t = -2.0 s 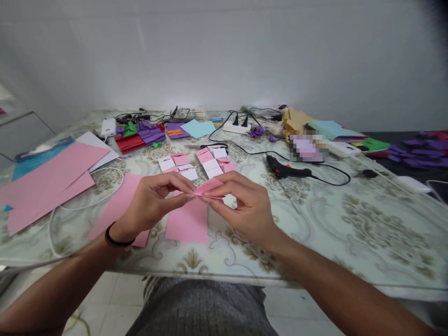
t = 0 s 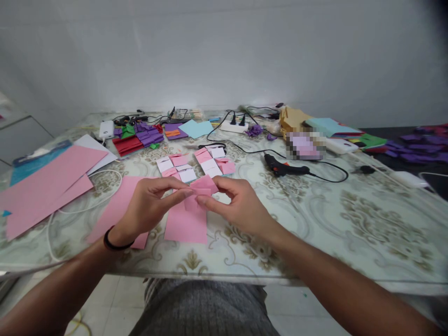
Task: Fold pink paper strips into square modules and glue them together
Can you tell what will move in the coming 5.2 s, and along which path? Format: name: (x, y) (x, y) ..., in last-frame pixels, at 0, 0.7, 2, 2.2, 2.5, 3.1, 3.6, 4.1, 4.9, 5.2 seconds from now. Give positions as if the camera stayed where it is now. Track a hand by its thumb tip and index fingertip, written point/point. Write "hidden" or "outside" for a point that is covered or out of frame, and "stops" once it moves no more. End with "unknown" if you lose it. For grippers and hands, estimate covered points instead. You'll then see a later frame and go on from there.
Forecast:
folded pink paper module: (202, 190) (196, 193) (196, 192) (192, 187) (192, 187) (189, 185) (193, 186) (194, 188) (199, 195) (195, 187)
left hand: (193, 192)/(192, 197) (193, 200)/(196, 197) (191, 190)/(180, 204) (184, 185)/(177, 197) (185, 182)/(178, 203) (195, 196)/(190, 181) (189, 186)/(185, 195) (194, 193)/(190, 194) (188, 190)/(194, 192) (183, 184)/(188, 186)
right hand: (196, 198)/(201, 197) (201, 198)/(204, 200) (199, 190)/(203, 188) (199, 196)/(208, 194) (198, 195)/(189, 194) (200, 189)/(200, 188) (202, 189)/(199, 190) (199, 191)/(200, 193) (204, 190)/(202, 197) (204, 190)/(203, 190)

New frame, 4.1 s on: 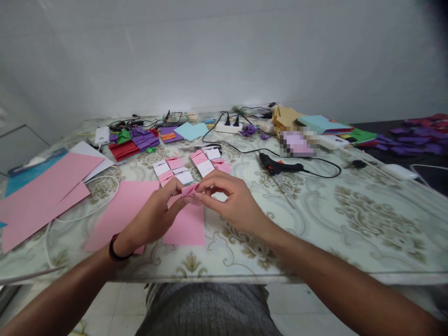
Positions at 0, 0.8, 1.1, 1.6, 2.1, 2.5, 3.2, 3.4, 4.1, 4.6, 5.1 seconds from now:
folded pink paper module: (190, 191) (195, 198) (191, 190) (194, 201) (193, 199) (193, 200) (193, 207) (194, 202) (193, 202) stops
left hand: (190, 196)/(186, 197) (184, 193)/(190, 195) (179, 188)/(184, 189) (187, 200)/(194, 200) (176, 195)/(182, 200) (185, 197)/(192, 197) (185, 204)/(190, 207) (183, 201)/(188, 206) (186, 200)/(191, 202) (184, 202)/(188, 206) (185, 191)/(184, 197)
right hand: (195, 194)/(196, 196) (199, 192)/(197, 200) (199, 192)/(198, 192) (200, 198)/(197, 203) (207, 195)/(207, 199) (197, 199)/(199, 203) (199, 204)/(198, 211) (199, 202)/(200, 208) (200, 201)/(200, 206) (204, 204)/(205, 206) (190, 214)/(184, 202)

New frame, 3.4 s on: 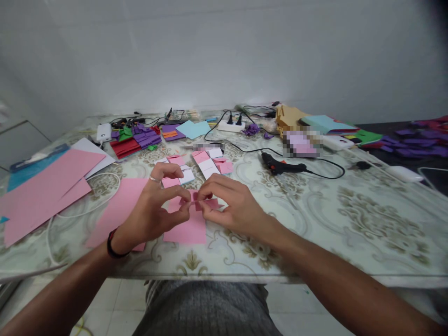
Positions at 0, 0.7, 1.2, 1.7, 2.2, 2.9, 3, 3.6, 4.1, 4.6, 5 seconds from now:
folded pink paper module: (195, 201) (194, 200) (192, 201) (191, 201) (197, 192) (194, 190) (193, 190) (192, 196) stops
left hand: (185, 199)/(189, 205) (188, 198)/(192, 200) (185, 200)/(190, 204) (187, 189)/(186, 195) (188, 194)/(189, 180) (188, 194)/(189, 183) (188, 190)/(188, 185) (186, 187)/(189, 187) (188, 197)/(194, 188) (185, 198)/(192, 191) (182, 195)/(191, 190)
right hand: (201, 201)/(201, 206) (201, 200)/(202, 205) (206, 203)/(206, 205) (192, 212)/(185, 201) (205, 196)/(194, 188) (198, 189)/(201, 195) (200, 189)/(198, 187) (206, 197)/(192, 182) (202, 202)/(194, 199) (196, 200)/(194, 191) (196, 200)/(193, 186)

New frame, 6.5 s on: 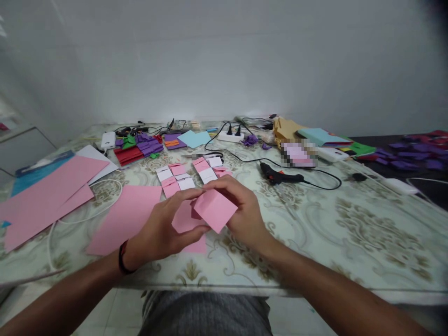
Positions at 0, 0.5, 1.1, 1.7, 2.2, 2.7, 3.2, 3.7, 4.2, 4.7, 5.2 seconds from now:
folded pink paper module: (206, 211) (197, 211) (191, 217) (196, 214) (224, 176) (219, 72) (228, 82) (206, 79) (209, 96) (217, 109) (219, 118)
left hand: (202, 225)/(203, 193) (187, 218)/(198, 209) (177, 211)/(193, 197) (178, 209)/(197, 202) (203, 171)/(231, 154) (177, 93)/(209, 22) (182, 106)/(236, 37) (189, 63)/(189, 63) (195, 59)/(195, 76) (205, 75)/(205, 87) (216, 82)/(211, 105)
right hand: (207, 201)/(203, 190) (203, 209)/(195, 198) (201, 212)/(200, 203) (199, 208)/(201, 193) (222, 161)/(227, 134) (232, 66)/(243, 11) (259, 98)/(241, 37) (257, 85)/(216, 36) (230, 58)/(228, 75) (231, 64)/(234, 89) (214, 80)/(217, 93)

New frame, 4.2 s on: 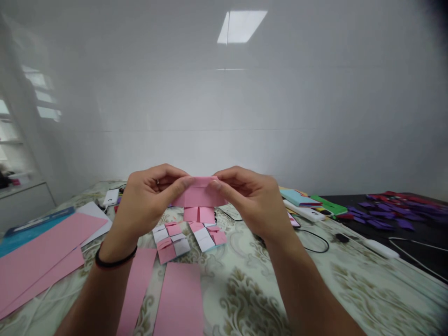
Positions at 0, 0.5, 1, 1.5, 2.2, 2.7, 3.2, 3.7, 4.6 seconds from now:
folded pink paper module: (199, 196) (204, 202) (206, 207) (203, 200) (198, 204) (185, 196) (210, 203) (202, 204) (200, 215)
left hand: (192, 179)/(192, 186) (197, 186)/(197, 189) (203, 189)/(201, 197) (198, 186)/(197, 191) (200, 185)/(200, 189) (185, 174)/(185, 179) (206, 192)/(203, 193) (198, 191)/(197, 199) (197, 197)/(196, 205)
right hand: (208, 182)/(209, 185) (209, 184)/(213, 191) (202, 189)/(204, 193) (210, 183)/(212, 188) (212, 185)/(213, 190) (222, 191)/(225, 192) (214, 194)/(215, 192) (224, 183)/(226, 189) (218, 202)/(218, 205)

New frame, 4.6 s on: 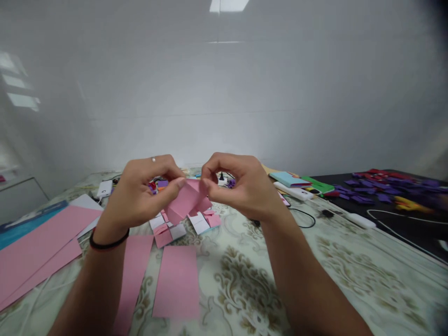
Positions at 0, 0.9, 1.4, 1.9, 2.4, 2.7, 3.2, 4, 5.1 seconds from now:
folded pink paper module: (189, 199) (193, 191) (196, 192) (202, 195) (201, 190) (191, 185) (194, 184) (195, 181) (179, 175)
left hand: (186, 181)/(185, 190) (190, 178)/(191, 175) (189, 179)/(187, 184) (183, 185)/(180, 189) (196, 182)/(192, 189) (194, 187)/(188, 188) (187, 169)/(194, 176) (189, 164)/(191, 171) (178, 163)/(176, 170)
right hand: (208, 185)/(208, 187) (191, 174)/(196, 179) (194, 178)/(195, 182) (198, 176)/(201, 179) (196, 171)/(198, 172) (198, 175)/(199, 176) (204, 170)/(198, 175) (191, 173)/(199, 164) (199, 171)/(204, 179)

